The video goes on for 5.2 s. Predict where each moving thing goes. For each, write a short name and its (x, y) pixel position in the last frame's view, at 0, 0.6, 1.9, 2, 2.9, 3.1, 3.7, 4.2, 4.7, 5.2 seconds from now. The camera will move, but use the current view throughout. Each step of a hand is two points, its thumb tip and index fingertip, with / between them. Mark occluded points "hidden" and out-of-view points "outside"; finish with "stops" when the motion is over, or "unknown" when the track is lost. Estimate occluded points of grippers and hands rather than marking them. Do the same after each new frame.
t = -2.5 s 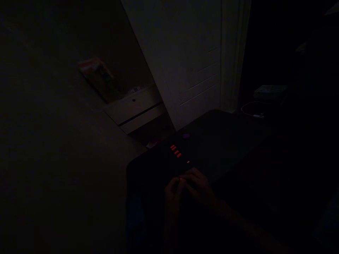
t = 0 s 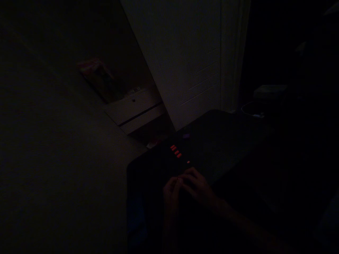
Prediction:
left hand: (182, 179)/(183, 181) (180, 179)/(182, 183) (181, 178)/(182, 185) (181, 178)/(182, 185) (180, 176)/(178, 175) (181, 178)/(177, 176) (179, 176)/(178, 175) (181, 177)/(180, 178) (179, 176)/(179, 177) (180, 177)/(178, 176)
right hand: (182, 183)/(178, 179) (183, 183)/(179, 176) (183, 182)/(179, 176) (183, 182)/(179, 176) (182, 178)/(179, 176) (184, 176)/(180, 175) (184, 179)/(179, 176) (185, 179)/(181, 178) (184, 178)/(180, 175) (184, 175)/(180, 175)

